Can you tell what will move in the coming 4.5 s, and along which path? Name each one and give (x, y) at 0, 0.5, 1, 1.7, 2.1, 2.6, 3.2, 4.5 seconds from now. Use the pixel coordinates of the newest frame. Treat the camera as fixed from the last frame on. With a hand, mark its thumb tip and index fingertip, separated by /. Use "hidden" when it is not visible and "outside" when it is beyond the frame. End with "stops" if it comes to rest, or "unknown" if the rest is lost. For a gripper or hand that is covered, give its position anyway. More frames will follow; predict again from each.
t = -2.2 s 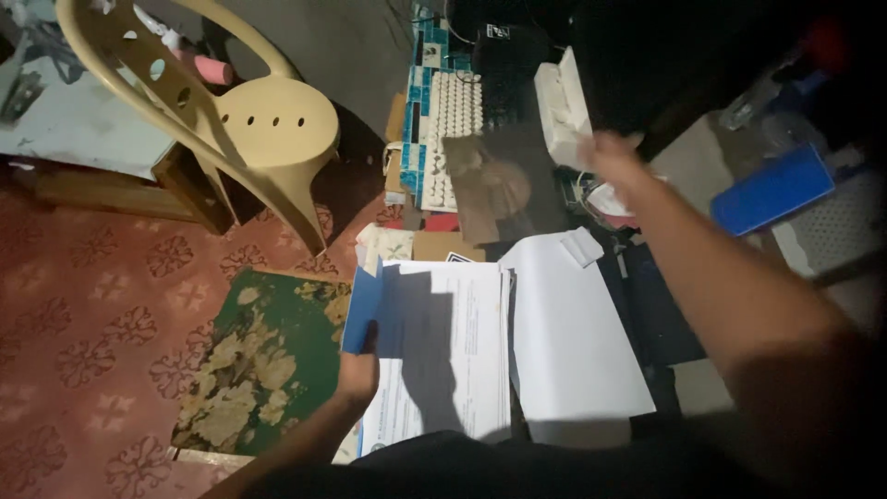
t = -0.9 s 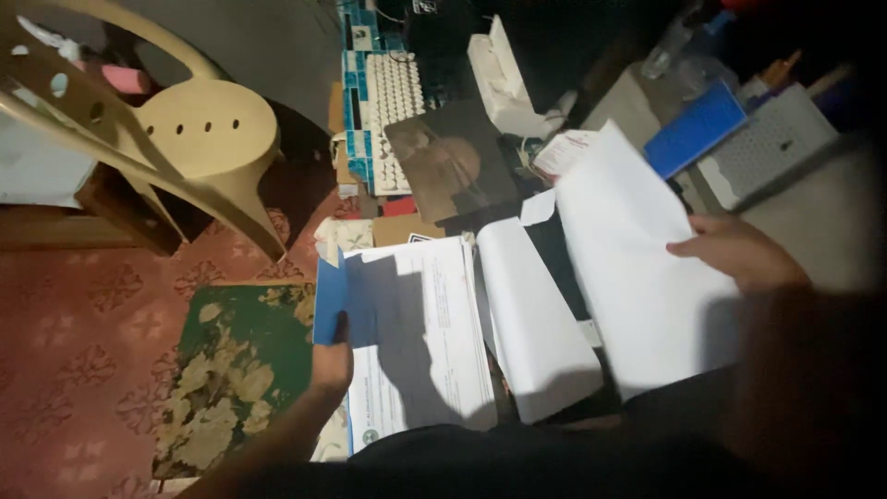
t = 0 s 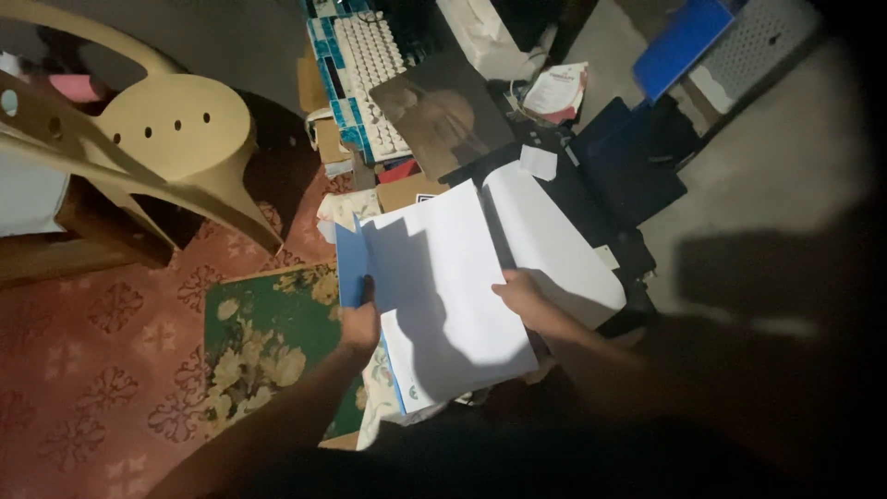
white paper sheet: (552, 252) (552, 252) (552, 252) (552, 252) (555, 252) (551, 250) (456, 245) (441, 303)
left hand: (371, 281)/(367, 289) (369, 283)/(374, 285) (352, 285)/(352, 279) (364, 284)/(375, 300) (363, 284)/(362, 291) (364, 283)/(362, 290) (360, 287)/(360, 286) (384, 280)/(377, 285)
right hand: (492, 287)/(489, 282) (486, 304)/(486, 293) (487, 285)/(484, 281) (489, 297)/(502, 260) (565, 255)/(601, 236) (555, 245)/(560, 226) (488, 251)/(485, 245) (467, 308)/(485, 292)

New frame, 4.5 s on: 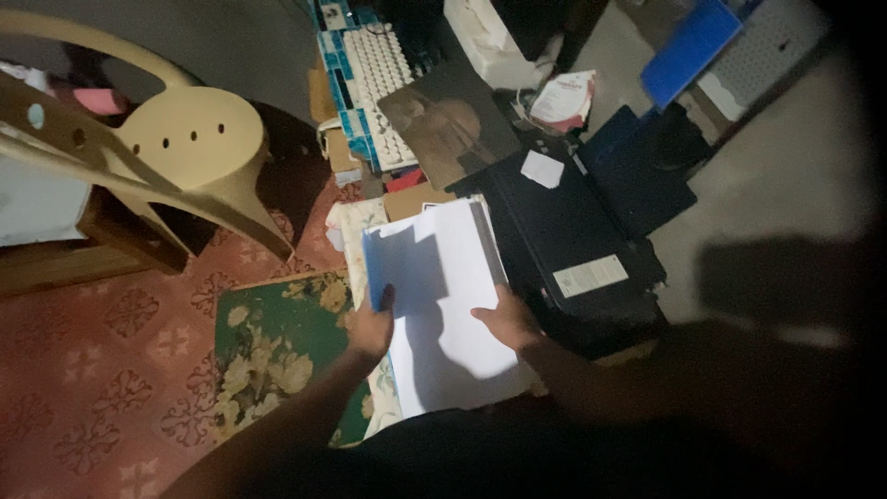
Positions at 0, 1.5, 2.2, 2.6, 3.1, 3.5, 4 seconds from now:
small white paper slip: (542, 169) (555, 159) (485, 230) (462, 235) (431, 261) (436, 256) hidden
left hand: (389, 284)/(383, 289) (380, 295)/(397, 330) (372, 292)/(385, 318) (373, 288)/(378, 297) (372, 291)/(389, 318) (377, 289)/(386, 307) (384, 287)/(387, 302)
right hand: (473, 313)/(491, 296) (543, 190)/(543, 174) (492, 231)/(489, 224) (474, 241)/(467, 227) (476, 232)/(464, 209) (440, 278)/(437, 260) (514, 196)/(511, 189)

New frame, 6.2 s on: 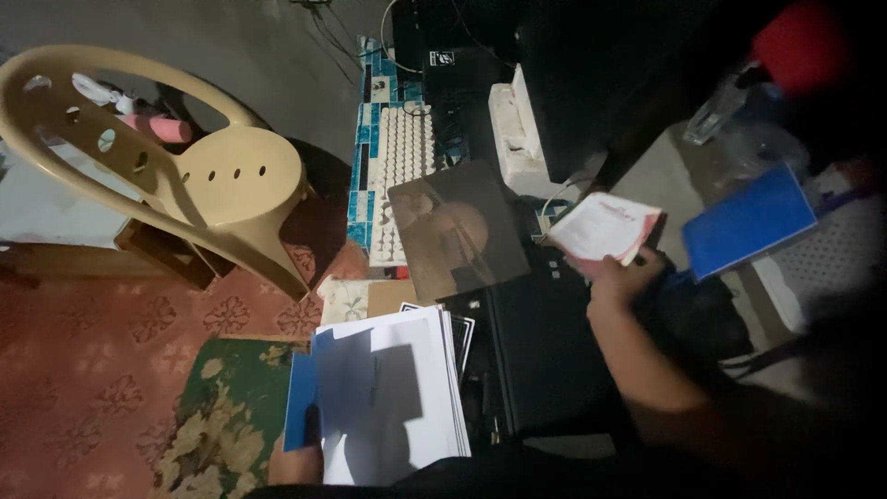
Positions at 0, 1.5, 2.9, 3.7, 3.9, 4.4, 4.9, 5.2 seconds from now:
blue folder with stack of papers: (308, 402) (321, 463) (394, 422) (406, 465) (394, 481) outside outside outside
red and white printed leaflet: (604, 231) (376, 392) hidden hidden hidden hidden hidden hidden
left hand: (304, 453)/(304, 470) (322, 448)/(313, 395) (363, 451)/(349, 395) (352, 437)/(348, 426) (337, 460)/(344, 435) outside outside (167, 487)/(277, 462)
right hand: (608, 261)/(632, 247) (420, 407)/(428, 384) (444, 402)/(451, 387) (452, 463)/(454, 440) (443, 484)/(442, 454) outside outside outside

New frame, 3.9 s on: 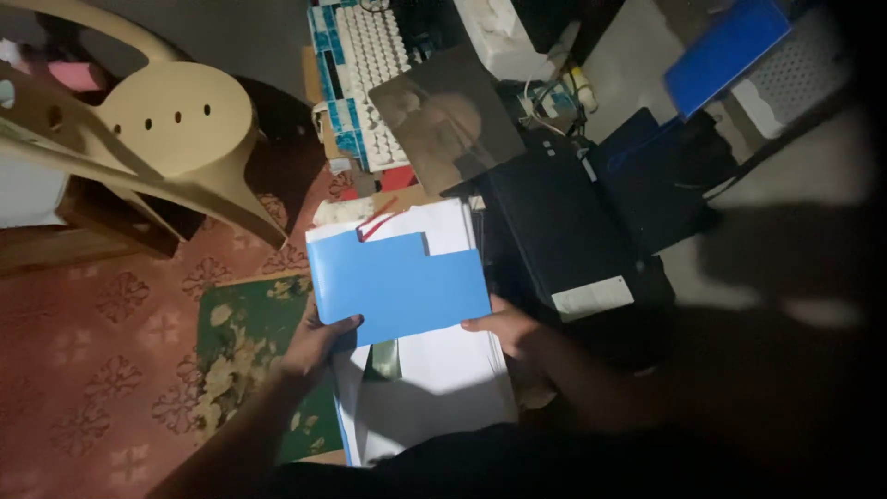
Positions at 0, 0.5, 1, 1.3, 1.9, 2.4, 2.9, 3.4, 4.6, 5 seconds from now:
blue folder with stack of papers: (413, 330) (390, 370) (389, 367) (402, 361) (405, 358) (409, 349) (407, 348) (404, 348) (516, 279) (565, 266)
left hand: (357, 319)/(358, 300) (328, 386)/(335, 367) (329, 395)/(332, 368) (210, 302)/(305, 294) (411, 252)/(411, 257) (87, 120)/(124, 136) (113, 208)/(119, 220) (221, 424)/(219, 415) (442, 259)/(444, 263) (499, 242)/(484, 252)
right hand: (457, 322)/(451, 305) (449, 381)/(449, 366) (448, 392)/(454, 366) (456, 382)/(459, 361) (457, 378)/(460, 354) (459, 365)/(462, 347) (460, 365)/(465, 349) (457, 368)/(457, 355) (579, 245)/(573, 223) (599, 210)/(601, 204)

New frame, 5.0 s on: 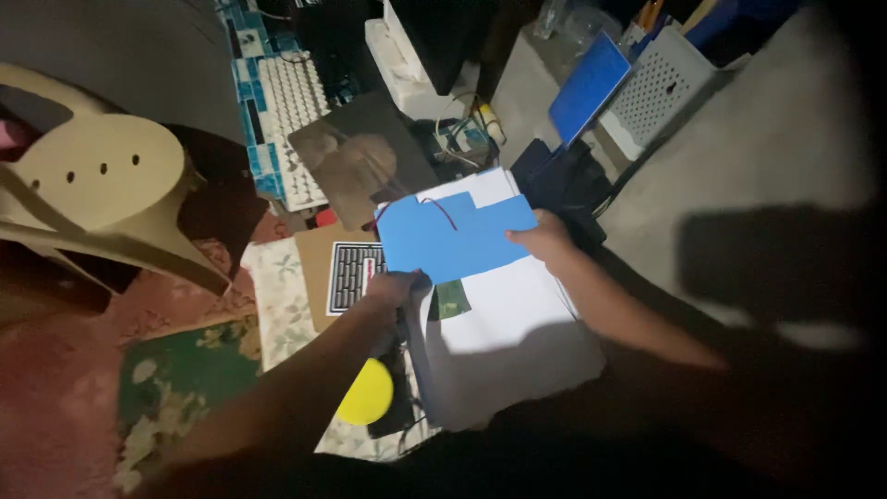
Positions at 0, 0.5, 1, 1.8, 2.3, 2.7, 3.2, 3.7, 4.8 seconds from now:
blue folder with stack of papers: (481, 288) (479, 263) (472, 255) (468, 245) stops
dark mouse pad with brown picture: (360, 159) (360, 159) (360, 159) (356, 153) (347, 124) (317, 79) (320, 147) (303, 158) (303, 158)
black and white patterned card with red logo: (360, 279) (360, 279) (360, 279) (360, 279) (360, 279) (360, 279) (360, 279) (379, 273) (322, 302)
left hand: (421, 272)/(409, 283) (424, 249)/(418, 256) (417, 267)/(409, 258) (345, 202)/(322, 214) (309, 135)/(308, 130) (279, 71)/(275, 62) (313, 185)/(310, 173) (360, 309)/(363, 301) (295, 315)/(308, 319)
right hand: (505, 234)/(507, 228) (502, 210)/(509, 200) (504, 214)/(511, 199) (483, 236)/(495, 209) (481, 231)/(494, 208) (487, 237)/(493, 207) (487, 233)/(497, 208) (387, 299)/(392, 296) (365, 320)/(359, 312)

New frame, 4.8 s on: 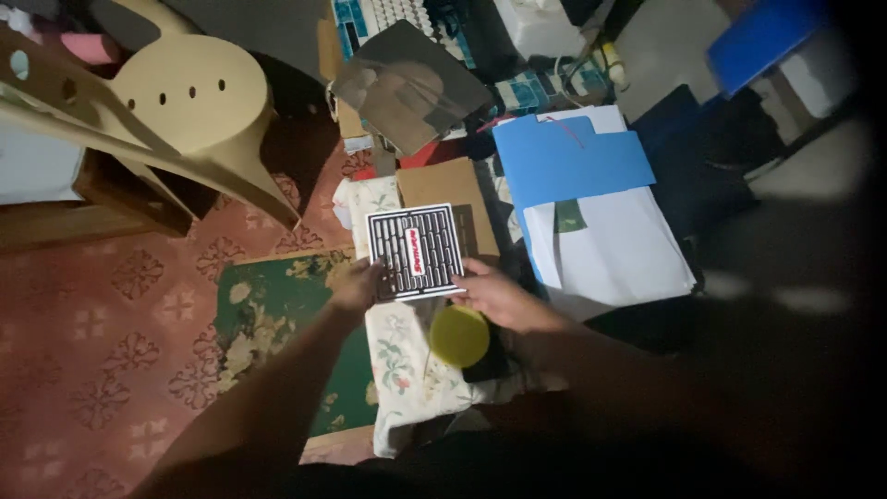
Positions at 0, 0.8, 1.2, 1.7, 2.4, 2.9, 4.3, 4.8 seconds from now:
black and white patterned card with red logo: (414, 252) (352, 297) (363, 316) (364, 308) stops
brown cardboard box: (448, 205) (448, 205) (412, 219) (446, 204) (432, 220) (426, 227) (412, 259) (489, 258)
left hand: (381, 261)/(392, 267) (320, 312)/(325, 315) (345, 337)/(340, 344) (434, 272)/(418, 231) (380, 221)/(393, 230) (395, 242)/(390, 260) (379, 267)/(416, 260) (443, 266)/(452, 258)
right hand: (459, 277)/(451, 267) (377, 299)/(375, 254) (460, 269)/(452, 237) (515, 234)/(518, 211) (433, 283)/(433, 256) (449, 250)/(468, 249) (481, 321)/(464, 290) (534, 373)/(499, 313)

